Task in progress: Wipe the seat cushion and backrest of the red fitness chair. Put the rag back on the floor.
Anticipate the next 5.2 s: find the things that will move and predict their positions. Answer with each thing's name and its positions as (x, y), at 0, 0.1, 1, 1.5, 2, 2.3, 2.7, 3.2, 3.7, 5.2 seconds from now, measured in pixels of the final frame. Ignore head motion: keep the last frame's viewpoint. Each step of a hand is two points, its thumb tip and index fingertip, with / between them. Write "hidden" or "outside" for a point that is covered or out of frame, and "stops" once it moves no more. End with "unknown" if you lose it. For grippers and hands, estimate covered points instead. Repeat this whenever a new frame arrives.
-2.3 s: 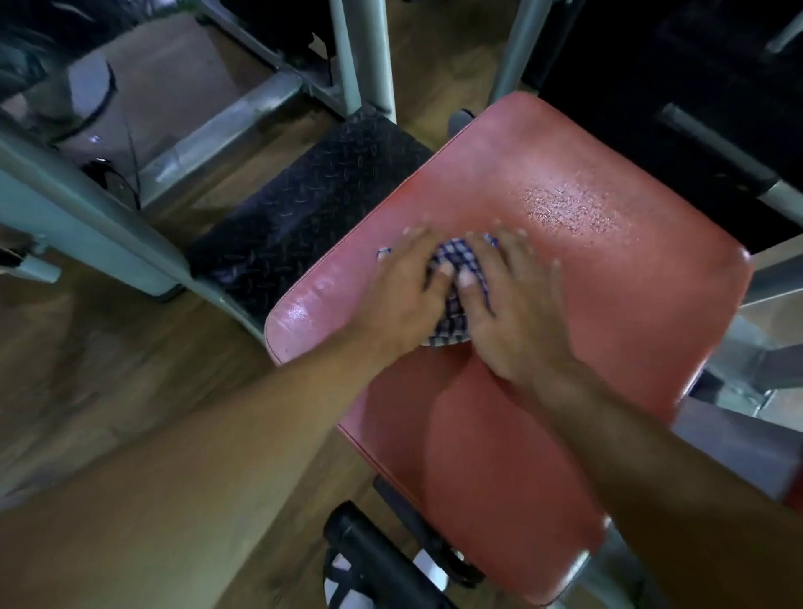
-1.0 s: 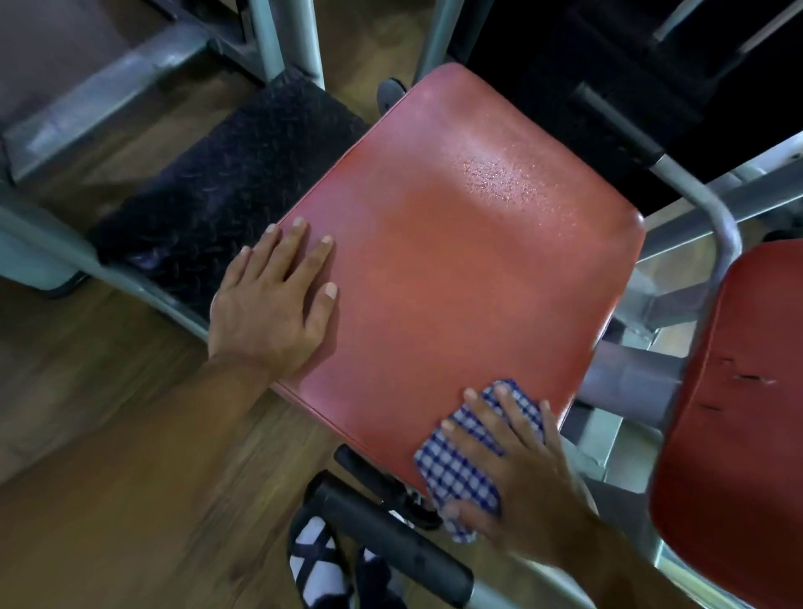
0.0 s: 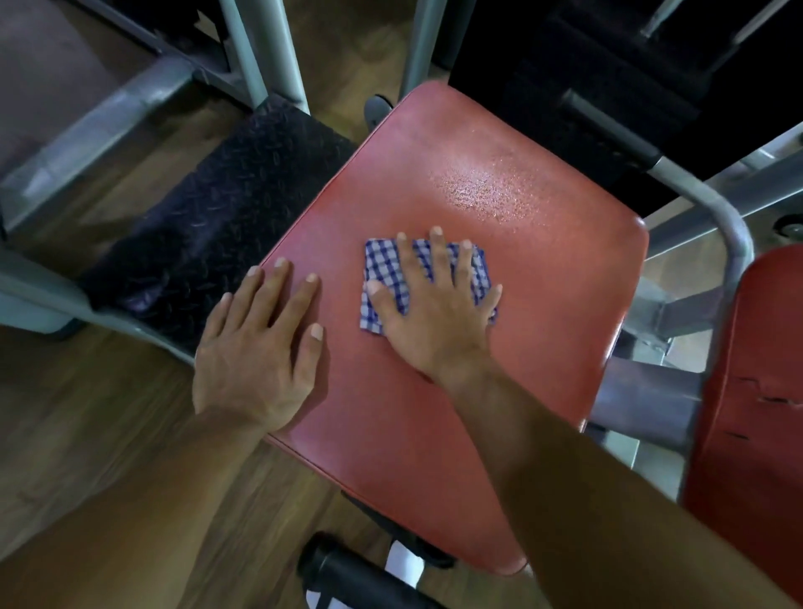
blue and white checkered rag: (424, 284) (387, 337) (359, 244) (422, 221) (545, 202) (379, 275) (485, 248) (468, 244) (473, 328) hidden
left hand: (313, 323)/(303, 278) (310, 324)/(304, 279) (303, 326)/(300, 283) (302, 330)/(302, 284) (302, 331)/(300, 284) (303, 329)/(298, 284) (301, 331)/(299, 284) (301, 329)/(299, 282) (302, 334)/(296, 293) unknown
right hand: (375, 280)/(402, 231) (337, 346)/(356, 283) (308, 258)/(314, 211) (388, 234)/(387, 191) (506, 191)/(535, 165) (337, 291)/(342, 238) (445, 241)/(470, 206) (415, 275)/(446, 217) (461, 369)/(463, 331) unknown

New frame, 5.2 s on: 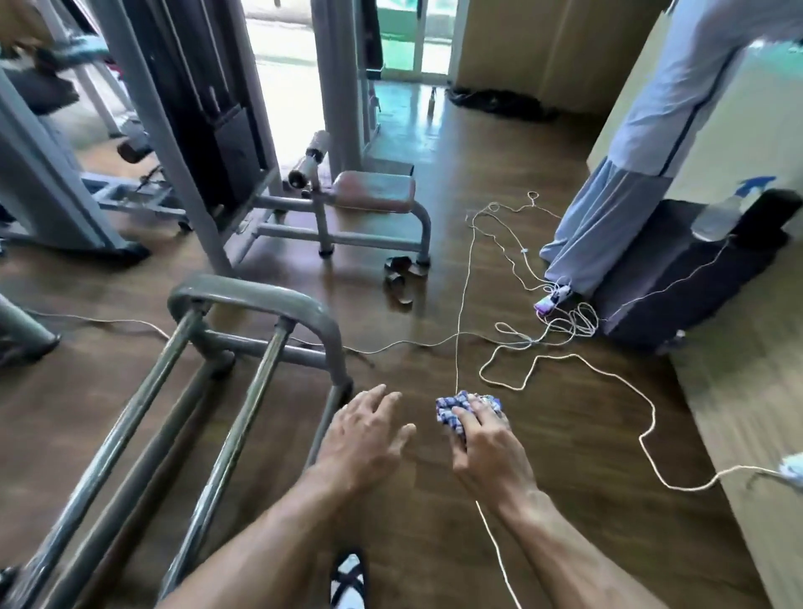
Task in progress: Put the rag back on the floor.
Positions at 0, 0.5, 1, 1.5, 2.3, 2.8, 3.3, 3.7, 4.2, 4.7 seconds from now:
blue and white checkered rag: (467, 412) (494, 282) (506, 206) (512, 149) (526, 103) (536, 75) (536, 63) (543, 52) (551, 39) (530, 27)
left hand: (414, 422)/(399, 385) (462, 280)/(455, 264) (479, 201)/(471, 196) (491, 139)/(487, 137) (518, 91)/(511, 92) (526, 68)/(522, 69) (527, 55)/(521, 57) (537, 46)/(530, 51) (545, 28)/(538, 38) (527, 28)/(519, 30)
right hand: (450, 430)/(455, 421) (478, 282)/(486, 285) (496, 202)/(499, 211) (502, 143)/(506, 153) (520, 98)/(520, 106) (531, 71)/(531, 78) (533, 58)/(532, 66) (539, 48)/(539, 55) (548, 35)/(547, 41) (530, 24)/(528, 30)

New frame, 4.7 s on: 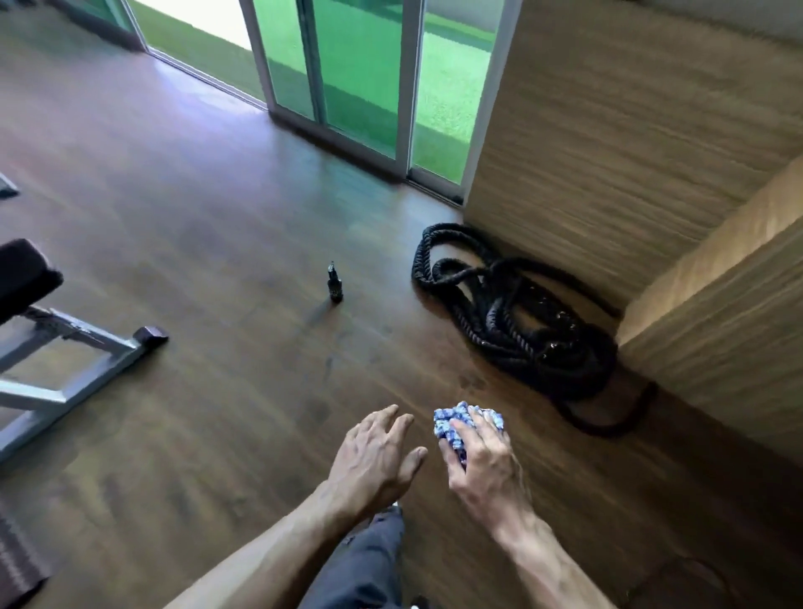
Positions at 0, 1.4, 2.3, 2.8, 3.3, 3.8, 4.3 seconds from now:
blue and white checkered rag: (467, 426) (393, 84) (296, 60) (331, 114) (338, 230) (331, 267) (331, 267)
left hand: (423, 448)/(409, 411) (381, 88)/(368, 91) (296, 71)/(301, 82) (329, 118)/(323, 128) (341, 234)/(337, 237) (338, 267)/(347, 281) (331, 264)/(329, 273)
right hand: (444, 443)/(452, 432) (385, 85)/(385, 84) (304, 60)/(294, 66) (339, 94)/(316, 109) (332, 228)/(330, 234) (323, 264)/(307, 270) (332, 266)/(325, 269)

